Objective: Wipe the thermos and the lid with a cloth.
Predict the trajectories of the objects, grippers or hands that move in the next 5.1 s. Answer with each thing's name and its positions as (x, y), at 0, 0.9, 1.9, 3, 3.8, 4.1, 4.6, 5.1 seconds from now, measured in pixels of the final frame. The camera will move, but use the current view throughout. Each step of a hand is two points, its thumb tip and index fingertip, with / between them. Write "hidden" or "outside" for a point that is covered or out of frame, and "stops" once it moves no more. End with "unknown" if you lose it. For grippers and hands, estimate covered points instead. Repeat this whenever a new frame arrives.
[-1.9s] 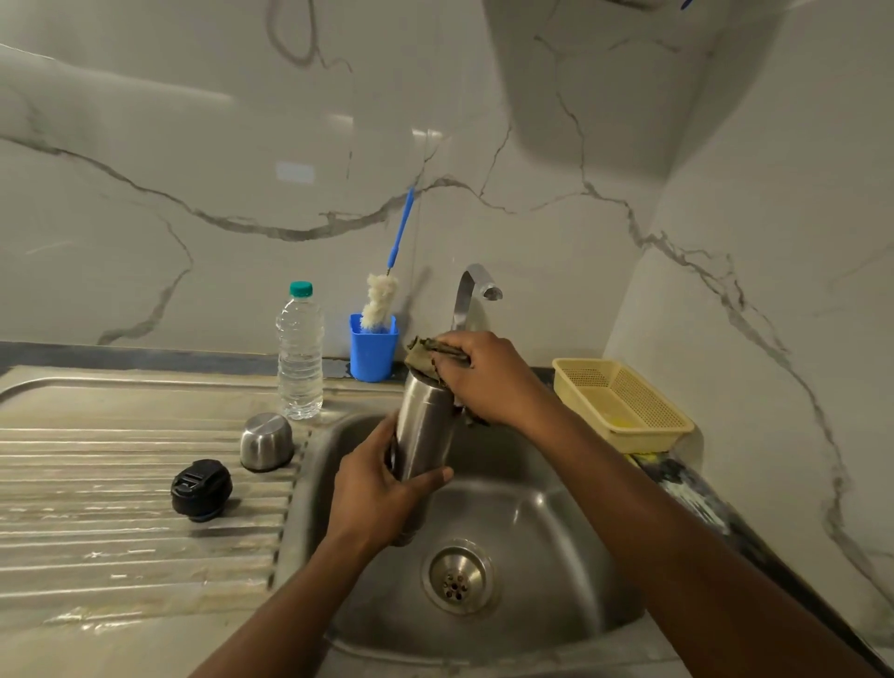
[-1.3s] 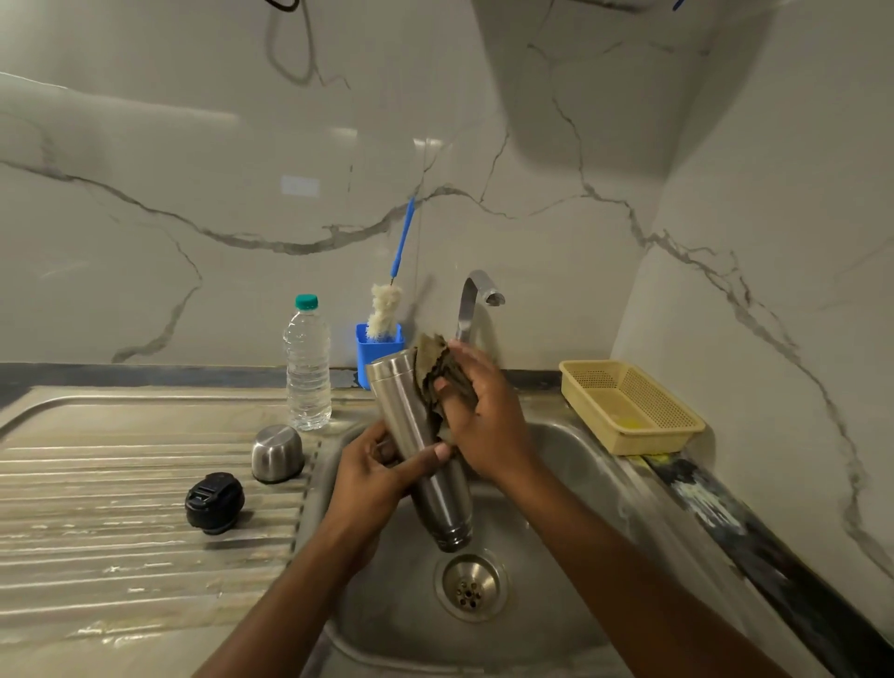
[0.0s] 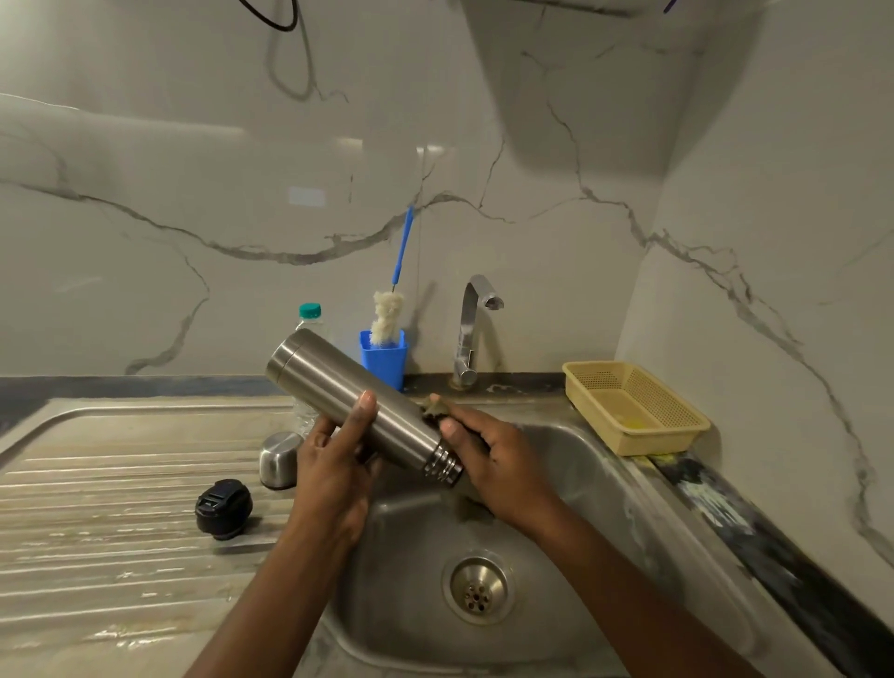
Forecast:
stainless steel thermos: (362, 404) (348, 405) (421, 439) (402, 432) (367, 411) (386, 415) (371, 406) (366, 424)
olive green cloth: (454, 445) (427, 436) (410, 330) (426, 416) (450, 459) (469, 473) (467, 492) (453, 485)
left hand: (371, 406)/(363, 396) (365, 406)/(360, 401) (413, 426)/(423, 403) (387, 417)/(403, 402) (362, 406)/(364, 394) (379, 413)/(376, 395) (358, 405)/(357, 393) (379, 409)/(368, 408)
right hand: (448, 424)/(436, 395) (437, 457)/(427, 417) (398, 325)/(387, 310) (423, 408)/(420, 370) (451, 452)/(433, 417) (454, 424)/(434, 412) (464, 433)/(441, 421) (444, 454)/(431, 419)

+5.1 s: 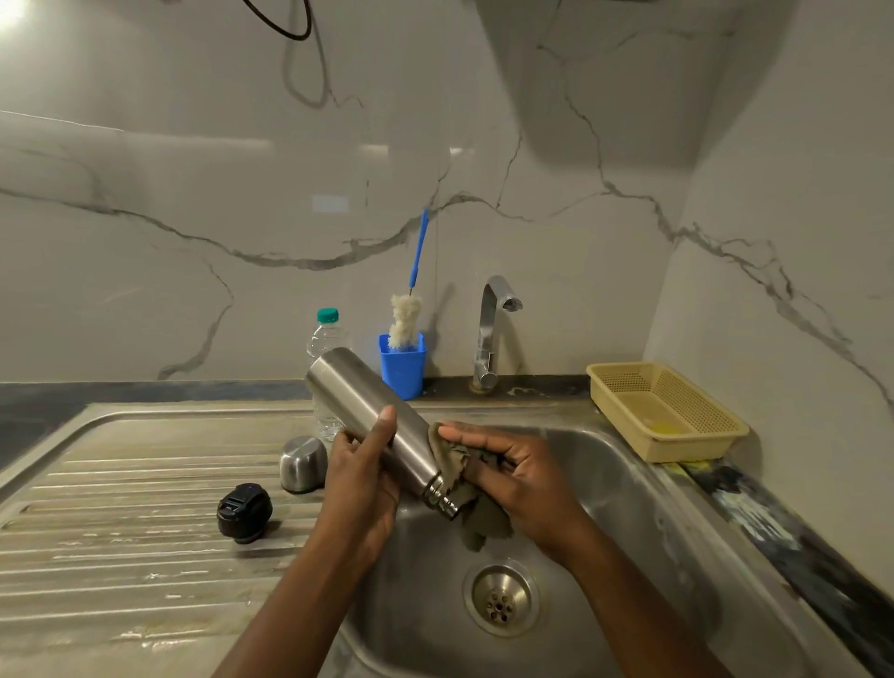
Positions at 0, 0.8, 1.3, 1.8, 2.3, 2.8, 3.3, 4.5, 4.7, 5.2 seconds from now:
stainless steel thermos: (383, 429) (439, 447) (467, 461) (411, 425) (390, 422) (383, 423) (411, 426) (434, 440) (428, 424) (397, 414)
olive green cloth: (471, 492) (448, 365) (466, 331) (438, 409) (466, 505) (465, 506) (465, 480) (479, 368) (461, 374) (477, 476)
left hand: (394, 414)/(385, 412) (441, 441)/(439, 411) (463, 467)/(462, 418) (399, 425)/(414, 399) (378, 415)/(386, 397) (387, 411)/(372, 393) (404, 417)/(406, 401) (435, 456)/(440, 415) (432, 445)/(431, 404) (409, 431)/(396, 397)
right hand: (461, 460)/(447, 425) (438, 337)/(416, 316) (458, 331)/(436, 342) (432, 390)/(422, 352) (452, 461)/(440, 421) (445, 468)/(433, 444) (455, 430)/(437, 410) (456, 312)/(432, 326) (454, 339)/(426, 337) (454, 428)/(436, 408)

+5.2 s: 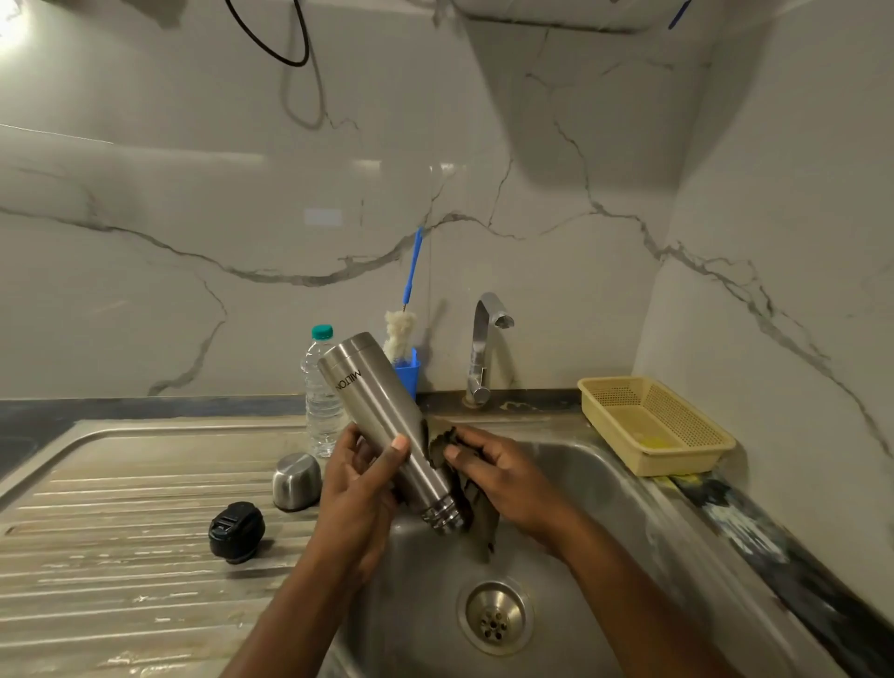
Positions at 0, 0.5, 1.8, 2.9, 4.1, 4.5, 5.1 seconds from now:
stainless steel thermos: (391, 431) (354, 405) (132, 457) stops
olive green cloth: (471, 492) (473, 527) (435, 523) (448, 496) (463, 512) (463, 512) (454, 516)
black thermos stopper: (236, 531) (236, 531) (236, 531) (237, 528) (428, 480) (440, 471) (431, 460)
left hand: (403, 448)/(390, 414) (370, 424)/(350, 397) (164, 475)/(101, 425) (267, 537)/(241, 489) (449, 499)/(435, 461) (438, 479)/(430, 446) (430, 472)/(420, 436)
right hand: (448, 445)/(430, 425) (452, 489)/(437, 470) (435, 518)/(419, 471) (448, 483)/(440, 444) (447, 470)/(434, 441) (461, 460)/(451, 425) (458, 451)/(454, 424)

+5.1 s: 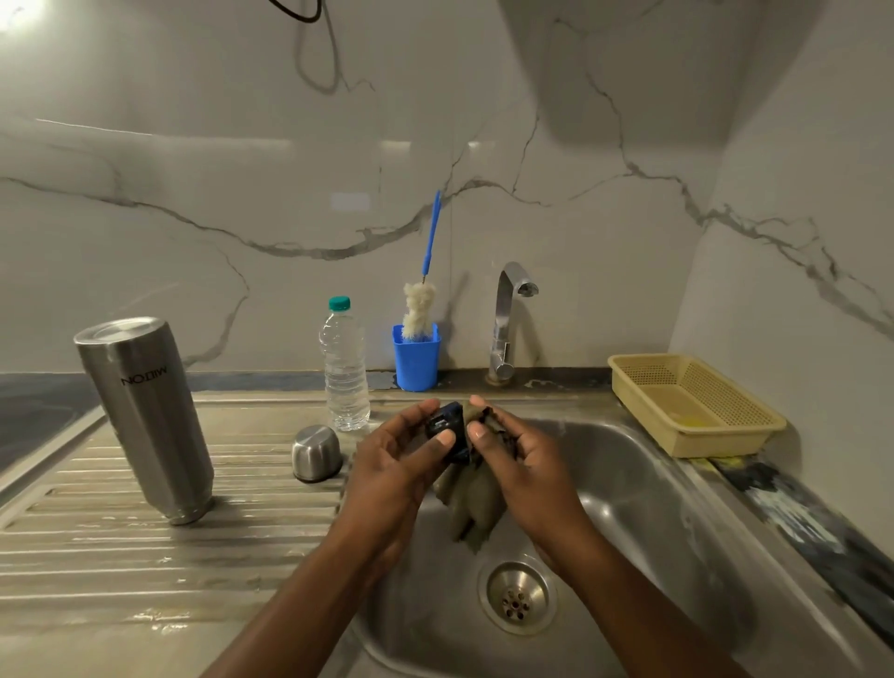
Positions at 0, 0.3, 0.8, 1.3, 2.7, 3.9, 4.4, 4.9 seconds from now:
olive green cloth: (472, 489) (482, 489) (498, 503) (506, 511) (475, 495) (465, 506) (469, 486) (465, 487)
black thermos stopper: (448, 432) (451, 437) (456, 445) (459, 456) (448, 418) (453, 424) (399, 395) (291, 462)
left hand: (447, 444)/(437, 408) (461, 454)/(448, 410) (460, 468)/(455, 433) (464, 473)/(464, 440) (439, 434)/(448, 418) (461, 452)/(450, 413) (413, 416)/(397, 375) (303, 487)/(287, 435)
right hand: (476, 423)/(473, 396) (480, 430)/(484, 404) (479, 430)/(478, 408) (476, 439)/(475, 425) (470, 434)/(468, 409) (486, 433)/(447, 435) (486, 431)/(461, 425) (469, 450)/(463, 422)

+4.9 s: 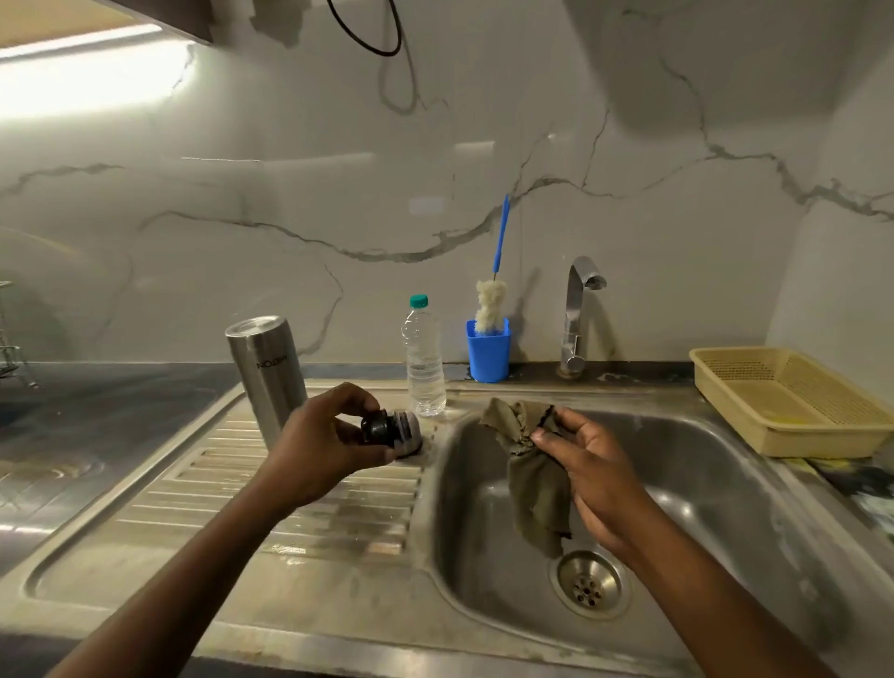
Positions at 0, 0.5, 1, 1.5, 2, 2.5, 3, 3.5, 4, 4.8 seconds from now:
olive green cloth: (532, 468) (538, 470) (540, 466) (550, 456) (572, 451) (531, 425) (543, 439) (544, 439) (553, 454) (561, 458)
black thermos stopper: (383, 431) (361, 469) stops
steel cup lid: (408, 435) (408, 435) (408, 435) (414, 433) (532, 416) (526, 438) (524, 437) (505, 410) (515, 412) (519, 420)
left hand: (391, 457)/(377, 413) (362, 461)/(390, 443) (379, 463)/(391, 411) (406, 421)/(397, 422) (545, 435)/(524, 394) (544, 454)/(516, 396) (535, 451)/(503, 391) (511, 414)/(487, 385) (509, 414)/(514, 400) (497, 405)/(510, 407)
right hand: (536, 434)/(530, 409) (540, 433)/(533, 409) (543, 431)/(538, 408) (551, 430)/(553, 384) (562, 413)/(562, 373) (542, 427)/(523, 405) (555, 437)/(529, 421) (542, 425)/(531, 387) (553, 411)/(540, 380) (549, 412)/(536, 386)

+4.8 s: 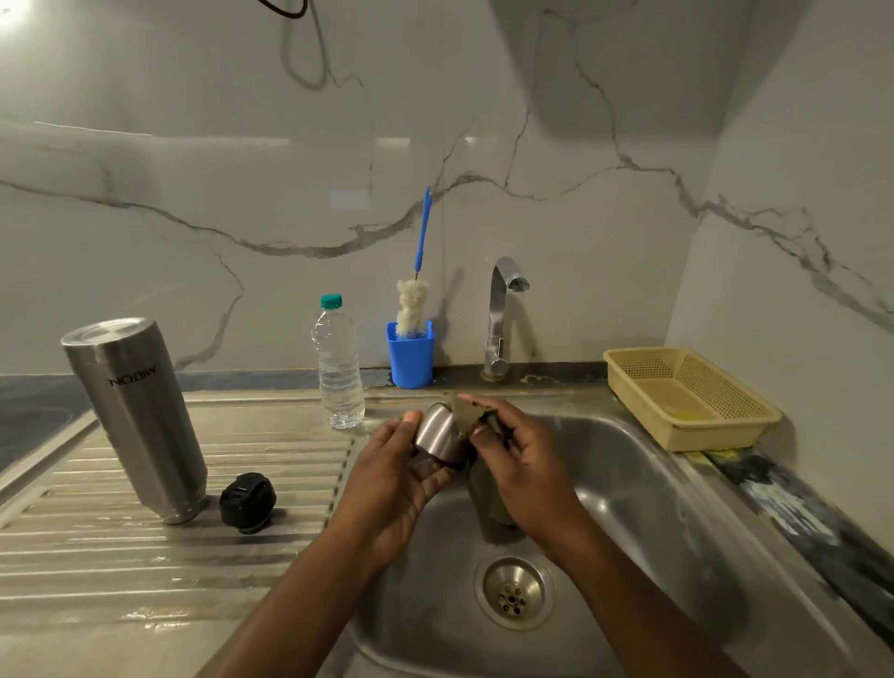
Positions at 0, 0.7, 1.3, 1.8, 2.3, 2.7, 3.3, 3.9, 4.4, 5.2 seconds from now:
olive green cloth: (486, 472) (492, 480) (486, 463) (486, 474) (501, 478) (485, 469) (483, 465) (489, 473) (467, 487) (449, 505)
steel cup lid: (441, 435) (469, 424) (445, 407) (442, 416) (469, 432) (449, 416) (439, 425) (425, 414) (438, 424) (455, 422)
left hand: (418, 417)/(433, 417) (451, 433)/(459, 421) (437, 421)/(441, 414) (447, 425)/(450, 402) (453, 433)/(480, 434) (430, 416)/(454, 413) (447, 430)/(457, 424) (421, 415)/(417, 400) (437, 420)/(452, 427) (449, 436)/(445, 400)
right hand: (474, 422)/(460, 395) (502, 406)/(481, 391) (484, 412)/(475, 378) (472, 429)/(475, 385) (497, 408)/(475, 395) (484, 414)/(475, 379) (475, 423)/(467, 383) (485, 423)/(486, 405) (461, 441)/(442, 424) (469, 440)/(444, 420)

